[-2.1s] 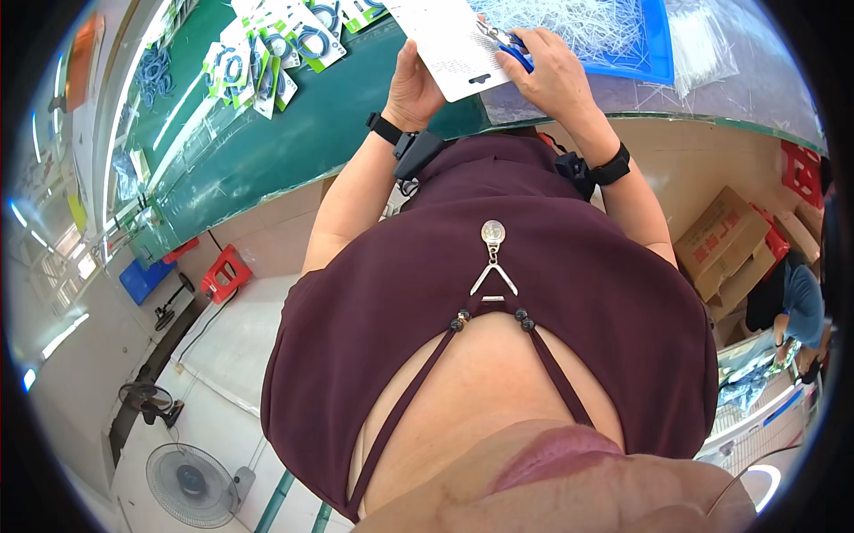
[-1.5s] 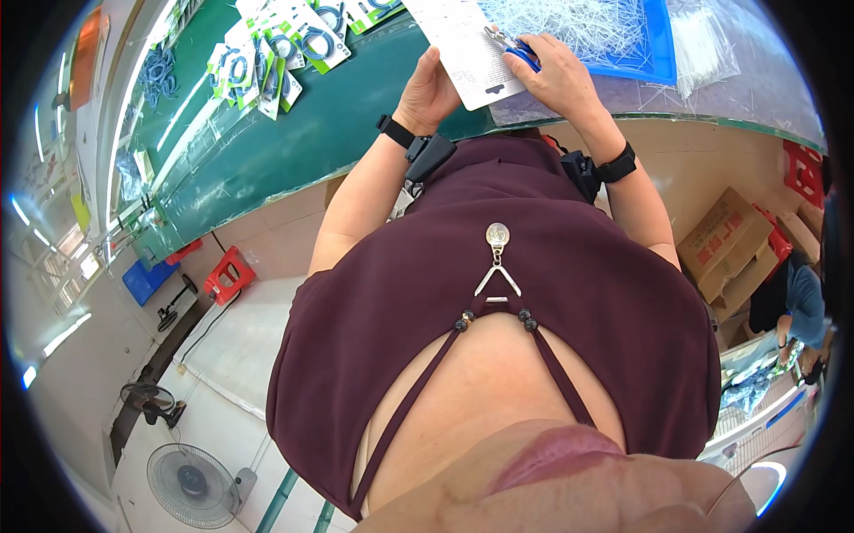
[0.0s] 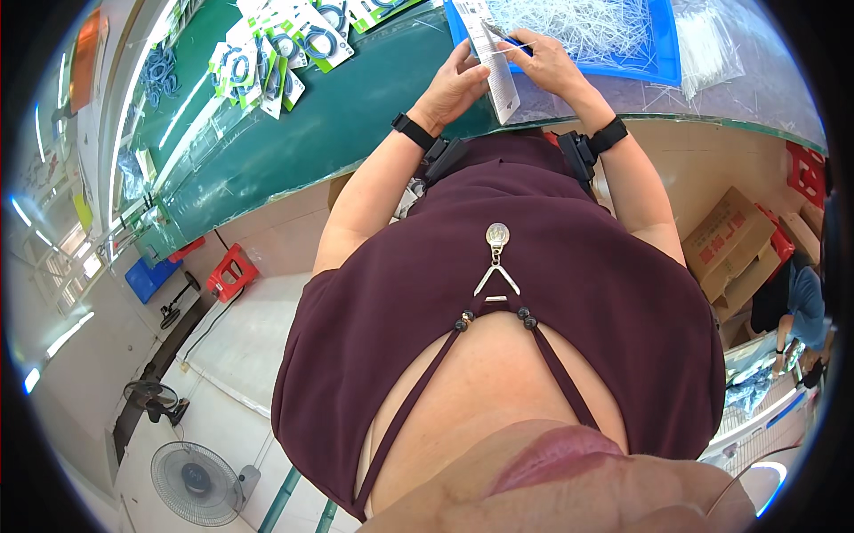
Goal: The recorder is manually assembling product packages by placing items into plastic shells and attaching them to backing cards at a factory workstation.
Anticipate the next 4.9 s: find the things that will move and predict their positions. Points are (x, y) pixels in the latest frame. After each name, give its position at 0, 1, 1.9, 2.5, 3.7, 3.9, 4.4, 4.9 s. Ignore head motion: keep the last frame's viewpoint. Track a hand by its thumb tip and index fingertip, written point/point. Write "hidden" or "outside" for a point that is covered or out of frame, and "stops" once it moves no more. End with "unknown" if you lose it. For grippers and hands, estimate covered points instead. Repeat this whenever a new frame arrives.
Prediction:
blue-handled cutting pliers: (515, 44) (506, 55) (514, 38) (515, 65) (508, 17) (500, 23) (596, 8) (567, 43)
backing card with coiled cable: (487, 51) (478, 48) (477, 36) (472, 38) (474, 44) (471, 48) (375, 197) hidden
left hand: (486, 68)/(486, 37) (468, 49)/(481, 40) (491, 54)/(471, 36) (480, 55)/(463, 38) (470, 69)/(457, 44) (467, 76)/(457, 51) (372, 210)/(364, 190) (350, 38)/(298, 46)
right hand: (499, 48)/(506, 39) (505, 66)/(501, 71) (505, 44)/(521, 28) (513, 40)/(496, 64) (488, 32)/(495, 17) (484, 35)/(490, 20) (580, 10)/(588, 5) (581, 31)/(556, 21)

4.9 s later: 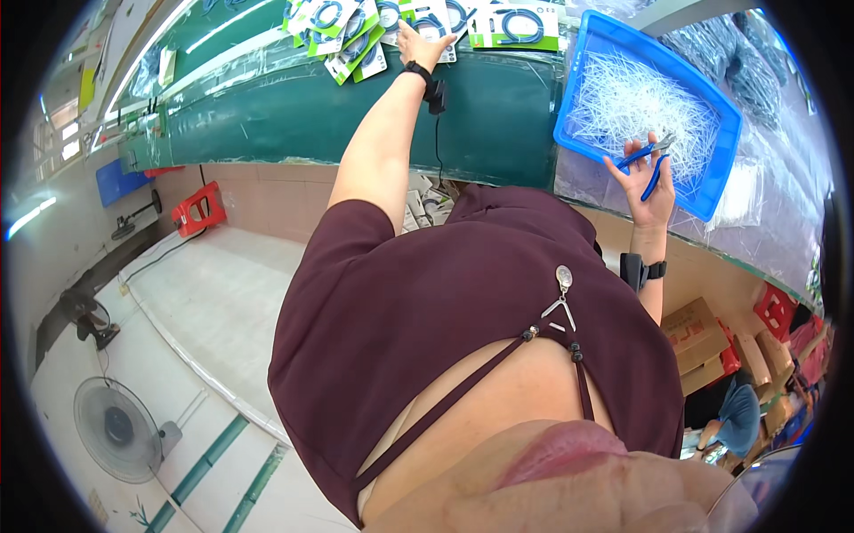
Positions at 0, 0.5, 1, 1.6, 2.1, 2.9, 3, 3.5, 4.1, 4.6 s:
blue-handled cutting pliers: (650, 159) (619, 141) (638, 154) (621, 141) (619, 158) (612, 151) (610, 149) (620, 167) (612, 148) (612, 141)
backing card with coiled cable: (430, 29) (542, 77) (612, 125) (603, 111) (601, 115) (592, 115) (590, 113) (589, 121) (586, 101) (569, 88)
left hand: (452, 40)/(397, 21) (534, 89)/(558, 66) (607, 187)/(616, 103) (604, 143)/(607, 95) (606, 142)/(605, 86) (600, 153)/(591, 85) (598, 151)/(590, 84) (574, 120)/(584, 108) (579, 104)/(579, 83) (572, 107)/(560, 83)
right hand: (667, 158)/(649, 135) (605, 143)/(612, 120) (629, 159)/(646, 141) (613, 142)/(617, 126) (610, 164)/(616, 144) (604, 158)/(608, 135) (600, 158)/(605, 138) (616, 152)/(604, 161) (608, 153)/(624, 137) (606, 146)/(625, 132)

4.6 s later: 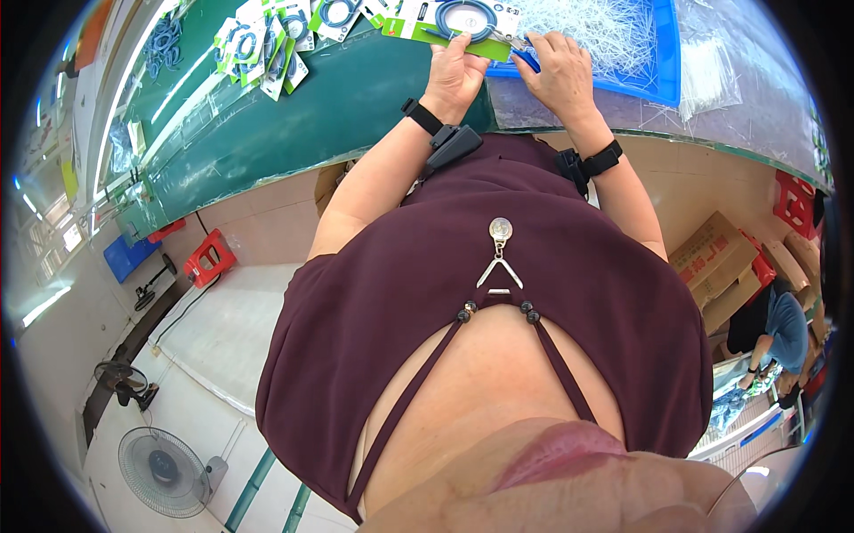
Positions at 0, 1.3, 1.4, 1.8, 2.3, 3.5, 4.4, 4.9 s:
blue-handled cutting pliers: (522, 51) (506, 26) (500, 22) (549, 20) (595, 45) (533, 47) (534, 53) (528, 42)
backing card with coiled cable: (456, 20) (453, 21) (447, 24) (322, 116) hidden hidden hidden hidden
backing card with coiled cable: outside outside outside outside outside (481, 32) (504, 47) (508, 50)
left hand: (468, 36)/(451, 20) (472, 39)/(468, 26) (462, 37)/(456, 26) (337, 137)/(329, 124) (340, 101)/(325, 88) (469, 53)/(498, 22) (501, 58)/(514, 47) (506, 62)/(518, 47)
right hand: (518, 58)/(531, 37) (499, 32)/(507, 14) (493, 29)/(500, 12) (539, 26)/(549, 19) (597, 35)/(589, 29) (525, 55)/(537, 32) (520, 54)/(521, 47) (518, 45)/(520, 41)

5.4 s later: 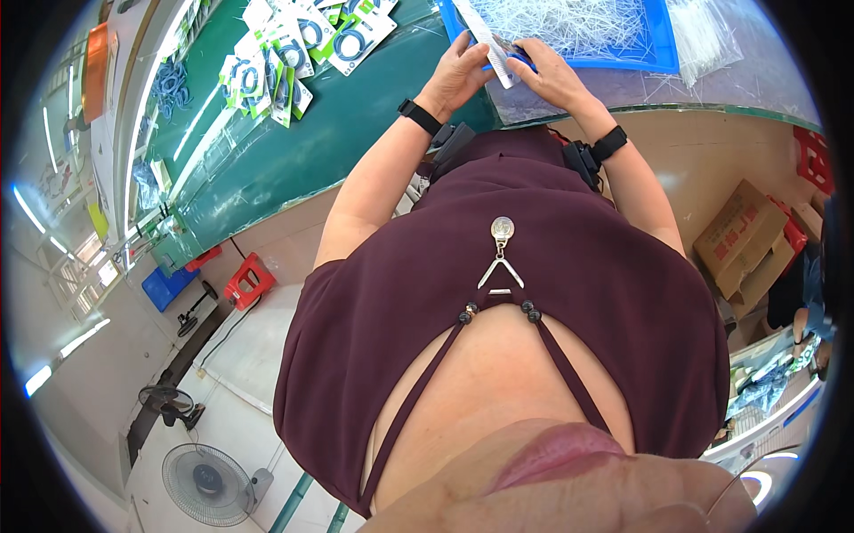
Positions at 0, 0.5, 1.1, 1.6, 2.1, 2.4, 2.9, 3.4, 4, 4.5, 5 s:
blue-handled cutting pliers: (518, 56) (515, 53) (515, 51) (524, 59) (518, 27) (513, 24) (522, 26) (518, 25) (522, 4) (545, 5) (575, 24)
backing card with coiled cable: (484, 36) (487, 37) (492, 40) (484, 31) (481, 30) (483, 28) (484, 24) (484, 17) (489, 31) (423, 99) hidden
left hand: (485, 46)/(490, 32) (490, 49)/(495, 33) (491, 51)/(493, 31) (474, 41)/(482, 28) (488, 47)/(473, 22) (493, 48)/(476, 20) (493, 45)/(472, 12) (487, 45)/(472, 14) (487, 56)/(476, 22) (416, 111)/(411, 88) (370, 113)/(348, 94)
right hand: (510, 64)/(514, 48) (506, 59)/(510, 44) (505, 57)/(507, 43) (510, 51)/(507, 62) (512, 35)/(528, 20) (506, 33)/(521, 20) (510, 34)/(524, 21) (510, 33)/(521, 22) (510, 12)/outside (537, 10)/outside (583, 14)/(560, 10)

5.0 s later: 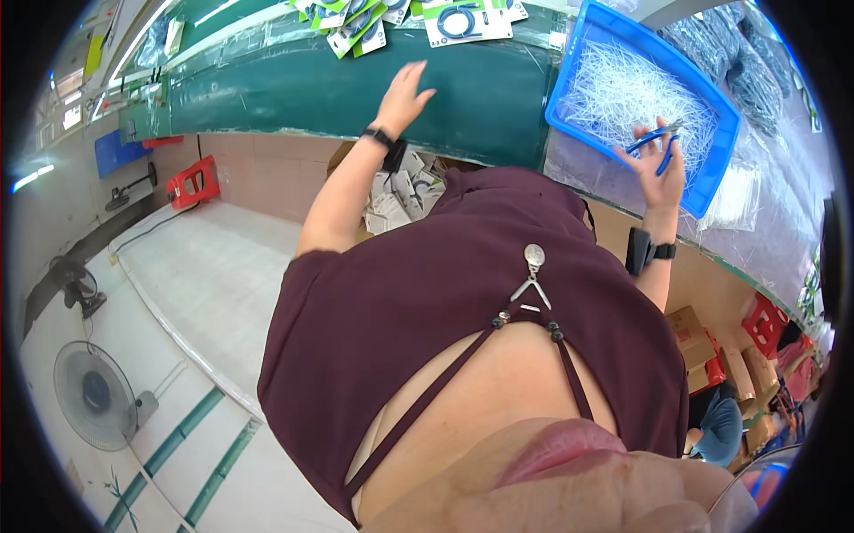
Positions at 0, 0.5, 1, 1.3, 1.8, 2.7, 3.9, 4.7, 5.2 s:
blue-handled cutting pliers: (658, 143) (562, 187) (611, 138) (628, 151) (630, 154) (614, 146) (621, 131) (637, 143) (612, 144)
backing card with coiled cable: (464, 23) (473, 23) (591, 97) (611, 128) (619, 135) (610, 101) (614, 108) (604, 108) (595, 84)
left hand: (432, 94)/(424, 64) (459, 50)/(456, 4) (565, 96)/(602, 98) (587, 127)/(610, 124) (597, 134)/(618, 134) (601, 89)/(613, 97) (605, 122)/(613, 100) (588, 101)/(589, 78) (583, 88)/(575, 63)
right hand: (670, 142)/(654, 123) (564, 199)/(559, 178) (603, 152)/(617, 132) (617, 161)/(631, 141) (621, 163)/(634, 144) (603, 152)/(615, 136) (610, 138)/(619, 119) (628, 142)/(637, 134) (607, 147)/(627, 135)

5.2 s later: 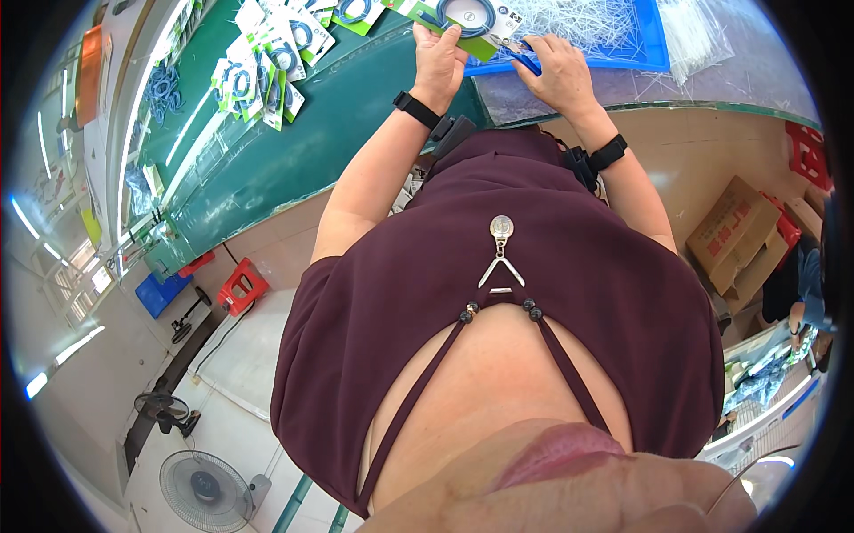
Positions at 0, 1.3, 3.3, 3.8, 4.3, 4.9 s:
blue-handled cutting pliers: (520, 56) (511, 49) (594, 56) (564, 46) (525, 18) (535, 41)
backing card with coiled cable: hidden hidden outside outside (467, 10) (494, 19)
left hand: (458, 28)/(438, 12) (471, 39)/(449, 14) outside outside (441, 28)/(455, 17) (487, 23)/(494, 26)
right hand: (518, 61)/(528, 38) (511, 58)/(522, 39) (582, 56)/(585, 39) (550, 50)/(556, 30) (517, 32)/(526, 3) (524, 43)/(532, 36)

